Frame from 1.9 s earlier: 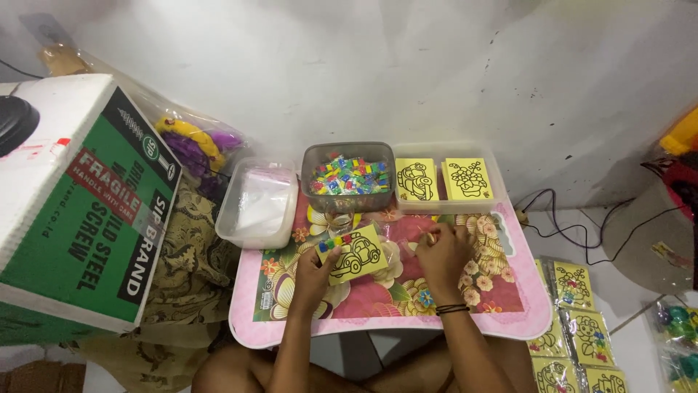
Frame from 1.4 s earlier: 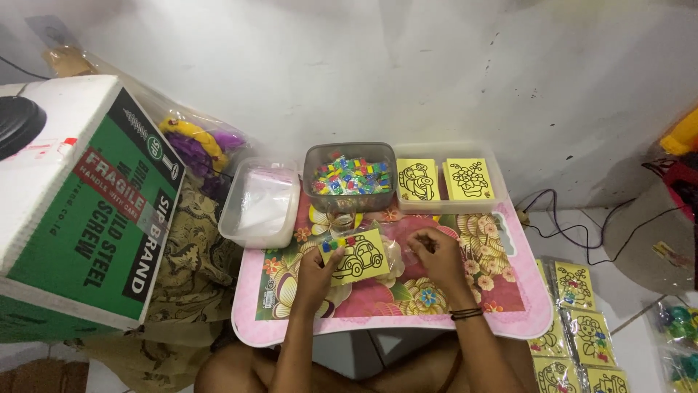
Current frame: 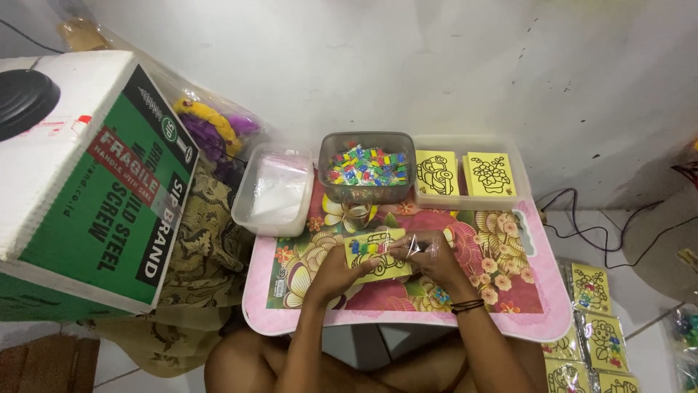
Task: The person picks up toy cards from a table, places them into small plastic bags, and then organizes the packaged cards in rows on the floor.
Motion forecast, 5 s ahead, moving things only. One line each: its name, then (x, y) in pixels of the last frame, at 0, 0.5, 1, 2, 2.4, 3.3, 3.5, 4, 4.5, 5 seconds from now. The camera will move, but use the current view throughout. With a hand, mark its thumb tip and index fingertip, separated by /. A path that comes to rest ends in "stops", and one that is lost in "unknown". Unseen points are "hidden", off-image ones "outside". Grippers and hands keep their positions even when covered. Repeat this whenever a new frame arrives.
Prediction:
yellow car picture card with colored packets in a clear plastic bag: (377, 255) (373, 255) (376, 256) (375, 255) (367, 249) (373, 237) (384, 239) stops
left hand: (377, 265)/(369, 265) (374, 262)/(368, 260) (376, 261)/(369, 264) (373, 260)/(371, 260) (360, 250)/(360, 253) (366, 251)/(365, 255) (369, 250)/(371, 240) (363, 248)/(360, 235) stops
right hand: (390, 257)/(392, 249) (393, 268)/(392, 260) (392, 256)/(386, 254) (389, 266)/(377, 249) (404, 244)/(397, 249) (405, 242)/(428, 207) (417, 232)/(446, 200) (409, 248)/(424, 202) (408, 249)/(415, 205) (405, 249)/(411, 208)

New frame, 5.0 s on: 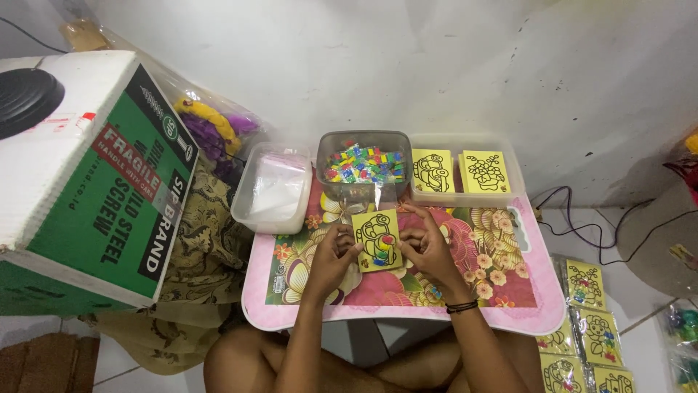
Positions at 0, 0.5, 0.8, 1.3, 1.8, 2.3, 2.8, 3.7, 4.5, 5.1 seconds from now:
yellow car picture card with colored packets in a clear plastic bag: (377, 240) (379, 244) (380, 243) (379, 243) (378, 244) (385, 258) (383, 259) (381, 264) (382, 261) (395, 253)
left hand: (361, 244)/(357, 234) (361, 247)/(359, 235) (361, 247)/(360, 236) (361, 247)/(359, 236) (361, 246)/(359, 229) (357, 242)/(360, 240) (358, 241)/(358, 243) (354, 237)/(358, 244) (357, 239)/(358, 245) (350, 234)/(358, 242)
right hand: (401, 246)/(407, 205) (402, 244)/(407, 203) (398, 244)/(406, 204) (397, 248)/(401, 200) (394, 250)/(400, 206) (401, 242)/(399, 212) (400, 243)/(395, 219) (402, 234)/(399, 237) (399, 238)/(398, 242) (412, 231)/(410, 228)

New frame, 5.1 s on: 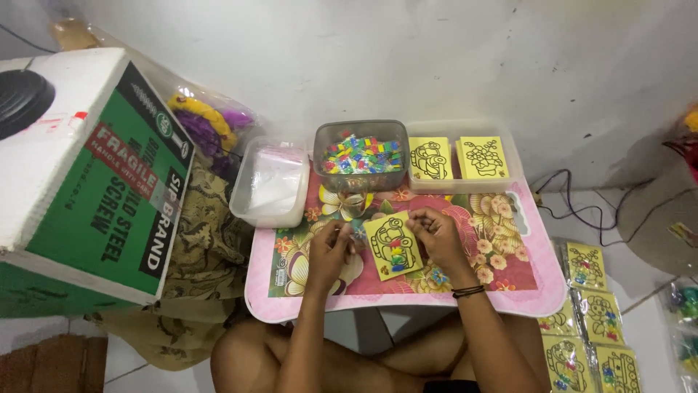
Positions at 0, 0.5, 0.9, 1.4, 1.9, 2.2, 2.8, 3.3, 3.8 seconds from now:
yellow car picture card with colored packets in a clear plastic bag: (393, 245) (555, 269) (679, 344) (594, 374) (577, 370) (585, 374) (572, 367) (573, 364) (569, 362)
left hand: (347, 226)/(355, 234) (357, 238)/(359, 249) (365, 246)/(363, 252) (359, 248)/(358, 254) (355, 247)/(352, 256) (354, 248)/(352, 255) (356, 250)/(354, 260) (353, 248)/(350, 255) (350, 245)/(347, 252)
right hand: (409, 222)/(407, 219) (585, 253)/(581, 247) outside (622, 361)/(615, 364) (598, 361)/(601, 359) (618, 365)/(610, 371) (596, 357)/(591, 362) (566, 370)/(587, 354) (551, 360)/(571, 354)

